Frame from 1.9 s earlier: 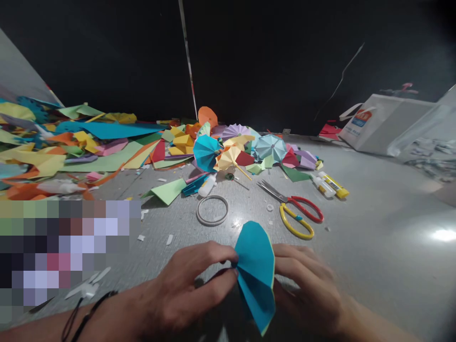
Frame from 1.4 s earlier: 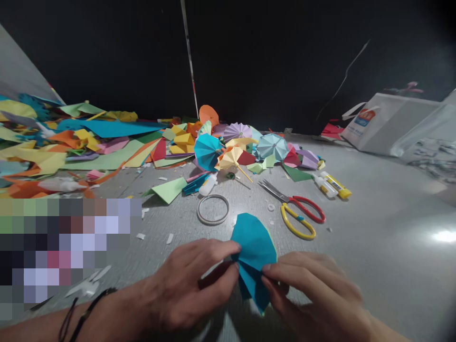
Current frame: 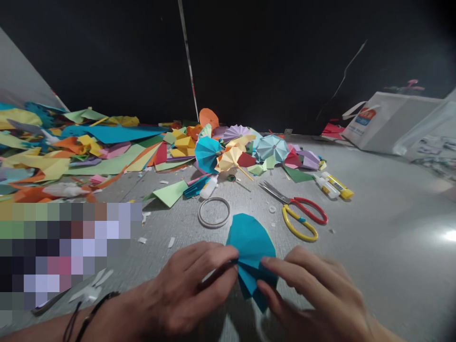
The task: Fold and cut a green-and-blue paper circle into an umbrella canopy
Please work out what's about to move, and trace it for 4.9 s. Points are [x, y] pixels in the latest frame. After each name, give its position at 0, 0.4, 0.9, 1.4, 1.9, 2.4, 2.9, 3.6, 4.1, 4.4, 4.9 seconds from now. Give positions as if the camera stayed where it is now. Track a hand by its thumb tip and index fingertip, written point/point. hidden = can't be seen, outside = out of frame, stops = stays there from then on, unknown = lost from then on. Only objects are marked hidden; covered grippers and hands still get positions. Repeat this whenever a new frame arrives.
green-and-blue pleated paper circle: [252, 258] [251, 259] [253, 260] [254, 266] [249, 268] [248, 257] [253, 271] [248, 286] [250, 273] [248, 270] [246, 255]
left hand: [217, 287]/[237, 278] [217, 279]/[238, 277] [246, 290]/[258, 270] [219, 300]/[244, 291] [217, 288]/[239, 274] [218, 283]/[241, 273] [252, 290]/[262, 267] [238, 292]/[245, 292] [249, 291]/[257, 279] [223, 282]/[244, 290] [224, 294]/[243, 289]
right hand: [268, 277]/[263, 267] [275, 275]/[264, 275] [278, 283]/[263, 282] [276, 292]/[263, 294] [274, 278]/[260, 257] [272, 271]/[260, 271] [289, 284]/[276, 280] [264, 297]/[251, 291] [275, 279]/[266, 263] [268, 272]/[260, 272] [268, 284]/[258, 292]

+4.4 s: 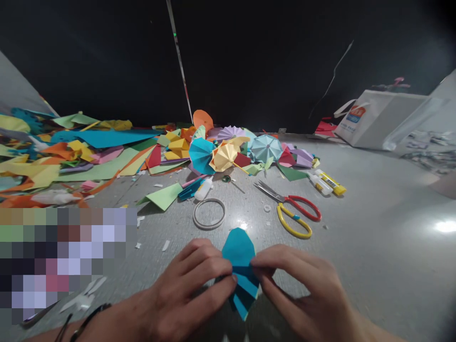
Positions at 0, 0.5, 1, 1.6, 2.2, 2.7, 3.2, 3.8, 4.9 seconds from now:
green-and-blue pleated paper circle: [241, 270] [239, 255] [242, 287] [245, 299] [244, 303] [245, 304] [246, 306] [247, 303] [246, 307]
left hand: [216, 283]/[238, 290] [216, 295]/[236, 289] [226, 274]/[233, 276] [236, 307]/[236, 292] [239, 303]/[242, 292] [239, 295]/[239, 289] [239, 291]/[246, 290] [235, 292]/[245, 292] [234, 294]/[243, 297]
right hand: [260, 271]/[252, 271] [262, 283]/[251, 291] [267, 281]/[257, 281] [256, 286]/[245, 288] [255, 294]/[252, 303] [258, 295]/[256, 308] [255, 288]/[249, 296] [250, 285]/[246, 288] [257, 286]/[257, 297]

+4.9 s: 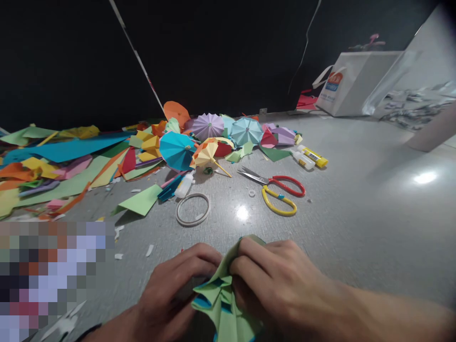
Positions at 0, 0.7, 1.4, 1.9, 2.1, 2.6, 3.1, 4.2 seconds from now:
green-and-blue pleated paper circle: [227, 296] [225, 298] [224, 296] [224, 295] [225, 296] [222, 284] [222, 297] [221, 302]
scissors with red and yellow handles: [273, 185] [273, 185] [273, 185] [273, 185] [273, 185] [273, 185] [273, 185] [279, 197]
left hand: [215, 287]/[224, 287] [208, 289]/[227, 290] [206, 287]/[225, 287] [207, 288]/[222, 285] [208, 288]/[224, 285] [214, 286]/[219, 274] [206, 290]/[225, 282] [205, 276]/[210, 279]
right hand: [236, 275]/[240, 283] [231, 281]/[229, 289] [229, 278]/[230, 287] [233, 275]/[230, 284] [232, 274]/[229, 283] [252, 263]/[238, 264] [239, 272]/[231, 282] [287, 208]/[292, 203]

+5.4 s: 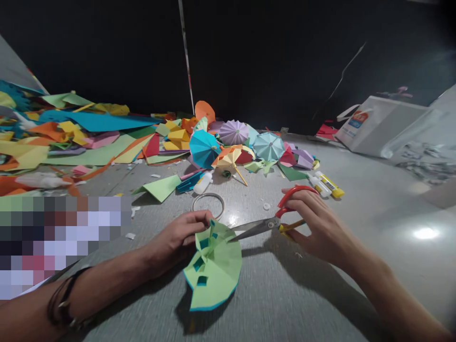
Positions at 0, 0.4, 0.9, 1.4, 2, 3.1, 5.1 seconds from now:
green-and-blue pleated paper circle: [214, 267] [217, 266] [215, 267] [221, 266] [230, 258] [226, 252] [196, 287]
scissors with red and yellow handles: [278, 220] [279, 220] [282, 216] [273, 219] [282, 217] [285, 215] [303, 254]
left hand: [215, 230]/[211, 232] [220, 229]/[211, 231] [221, 228]/[213, 231] [220, 226]/[214, 228] [222, 229]/[213, 228] [220, 225]/[213, 223] [213, 251]/[218, 246]
right hand: [286, 220]/[282, 214] [290, 216]/[283, 213] [290, 214]/[289, 209] [289, 218]/[277, 213] [290, 214]/[287, 207] [293, 212]/[290, 207] [299, 234]/[295, 248]

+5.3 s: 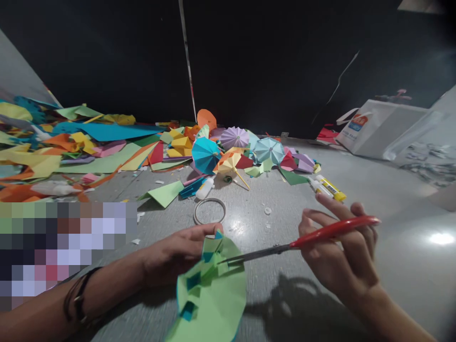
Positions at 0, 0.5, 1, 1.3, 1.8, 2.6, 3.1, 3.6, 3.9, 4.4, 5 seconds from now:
green-and-blue pleated paper circle: [210, 290] [214, 281] [218, 273] [214, 272] [207, 279] [201, 284] [208, 297] [223, 298] [220, 298] [221, 299] [244, 279]
scissors with red and yellow handles: [294, 246] [288, 234] [291, 229] [289, 229] [288, 239] [295, 251] [292, 257] [301, 262] [297, 256] [299, 251] [285, 215]
left hand: [209, 257]/[220, 244] [219, 246]/[222, 238] [219, 238]/[219, 233] [219, 237]/[218, 234] [219, 240]/[223, 238] [223, 245]/[225, 253] [220, 261]/[220, 256] [219, 271]/[219, 263] [220, 267]/[217, 261] [219, 269]/[213, 259] [227, 254]/[220, 262]
right hand: [304, 226]/[301, 243] [302, 220]/[299, 238] [303, 217]/[303, 229] [301, 216]/[299, 228] [294, 223]/[292, 235] [295, 227]/[293, 243] [290, 229]/[288, 236] [300, 231]/[296, 244] [295, 229]/[295, 242] [297, 223]/[299, 235] [291, 217]/[289, 218]

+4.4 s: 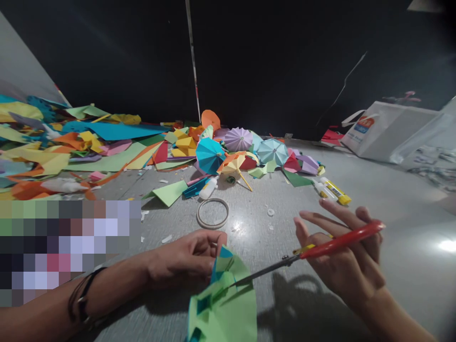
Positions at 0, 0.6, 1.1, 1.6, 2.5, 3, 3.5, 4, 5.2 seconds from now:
green-and-blue pleated paper circle: [224, 299] [247, 280] [248, 286] [255, 285] [251, 265] [246, 254] [247, 254] [247, 300] [219, 279]
scissors with red and yellow handles: [303, 254] [289, 217] stops
left hand: [223, 269]/[216, 259] [231, 254]/[223, 262] [232, 273]/[233, 283] [234, 273]/[235, 278] [231, 293]/[247, 287] [230, 277]/[245, 275] [225, 274]/[244, 275] [230, 278]/[228, 282] [218, 255]/[238, 247]
right hand: [301, 226]/[303, 238] [295, 219]/[292, 220] [256, 275]/[247, 270] [263, 265]/[258, 258] [258, 275]/[252, 261] [256, 269]/[251, 257] [261, 283]/[240, 269] [294, 217]/[295, 217] [296, 222]/[306, 211]

